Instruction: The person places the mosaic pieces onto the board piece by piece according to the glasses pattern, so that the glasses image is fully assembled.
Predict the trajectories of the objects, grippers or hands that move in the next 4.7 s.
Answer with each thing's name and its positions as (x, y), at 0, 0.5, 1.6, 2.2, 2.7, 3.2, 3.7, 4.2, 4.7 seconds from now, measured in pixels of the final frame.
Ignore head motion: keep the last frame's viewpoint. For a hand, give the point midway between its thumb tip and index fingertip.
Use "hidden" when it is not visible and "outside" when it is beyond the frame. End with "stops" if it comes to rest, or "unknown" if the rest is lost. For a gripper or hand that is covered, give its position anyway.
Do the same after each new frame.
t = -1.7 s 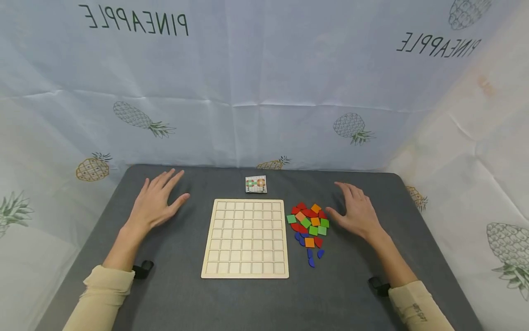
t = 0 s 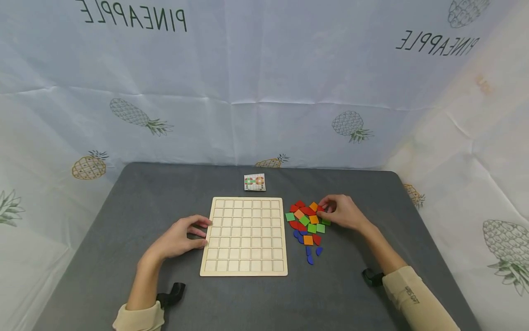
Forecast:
red quarter-circle tile: (321, 209) (299, 208) (274, 211) stops
orange square tile: (314, 207) (314, 207) (314, 207) (314, 207) (314, 207) (314, 207) (315, 205) (297, 205) (274, 210)
right hand: (320, 213) (295, 215) (273, 215) (288, 209) (314, 207) (316, 210) (316, 209) (298, 209) (273, 213)

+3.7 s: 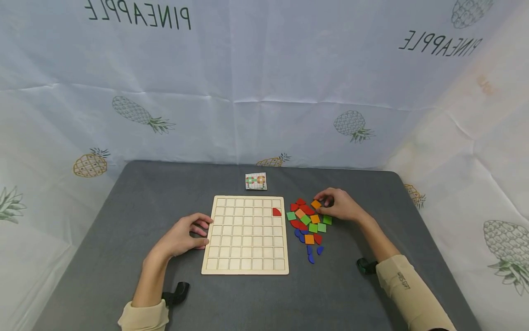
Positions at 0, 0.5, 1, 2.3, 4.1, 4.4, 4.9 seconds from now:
orange square tile: (316, 204) (299, 204) (275, 209) (267, 211) stops
red quarter-circle tile: (301, 202) hidden hidden hidden (302, 201) (302, 199) (285, 199)
right hand: (317, 208) (299, 208) (274, 212) (292, 204) (305, 202) (304, 201) (287, 202)

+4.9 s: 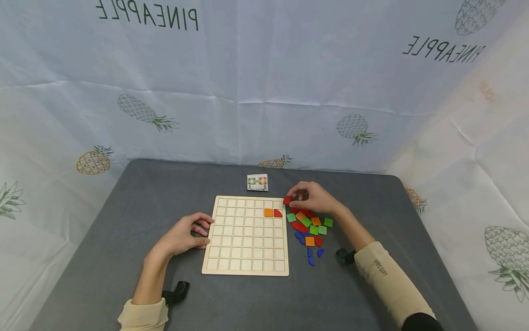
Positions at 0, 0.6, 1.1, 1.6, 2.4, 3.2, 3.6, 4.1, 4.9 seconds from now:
red quarter-circle tile: (287, 200) (263, 210) (259, 212) stops
pale orange square tile: (301, 216) (301, 216) (301, 216) (301, 216) (301, 216) (301, 215) (302, 215) (302, 214) (277, 216)
right hand: (289, 204) (265, 213) (259, 215) (265, 211) (299, 213) (301, 218) (301, 219) (301, 218) (276, 220)

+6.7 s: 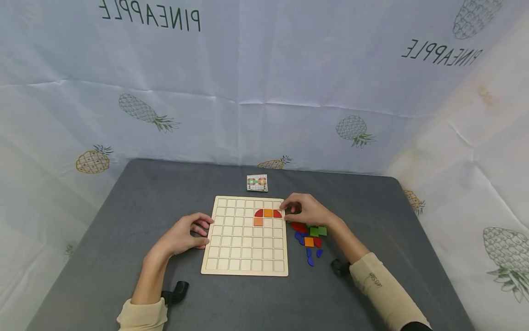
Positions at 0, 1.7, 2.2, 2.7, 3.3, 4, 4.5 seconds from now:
red quarter-circle tile: hidden (279, 202) (268, 228) (261, 235) (256, 228) stops
left hand: (210, 236) (206, 223) (212, 240) unknown
right hand: (282, 216) (277, 208) (266, 233) (260, 238) (255, 231) (254, 230) (262, 228)

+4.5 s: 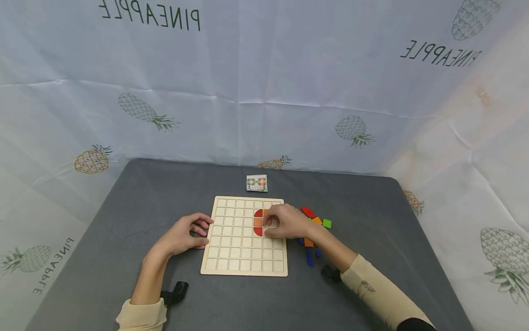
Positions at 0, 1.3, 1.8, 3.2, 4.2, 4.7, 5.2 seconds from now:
orange square tile: (317, 221) (317, 221) (317, 222) (277, 228) (267, 232) stops
right hand: (264, 232) (316, 223) (319, 226) (275, 233) (272, 233) (292, 220) (304, 212)

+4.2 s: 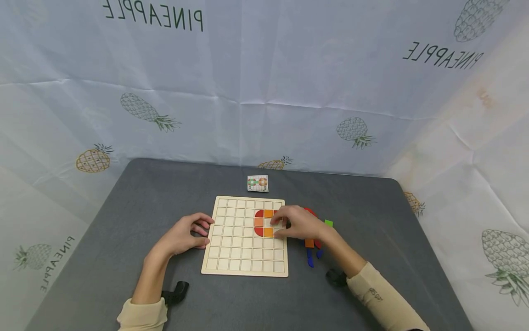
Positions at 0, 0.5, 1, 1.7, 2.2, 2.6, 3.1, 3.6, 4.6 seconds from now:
red quarter-circle tile: (308, 210) (308, 210) (306, 210) (305, 205) (304, 204) (294, 208) (284, 218) (280, 225) (277, 232)
right hand: (273, 233) (293, 220) (305, 213) (304, 209) (302, 208) (293, 212) (281, 223) (276, 233) (277, 236)

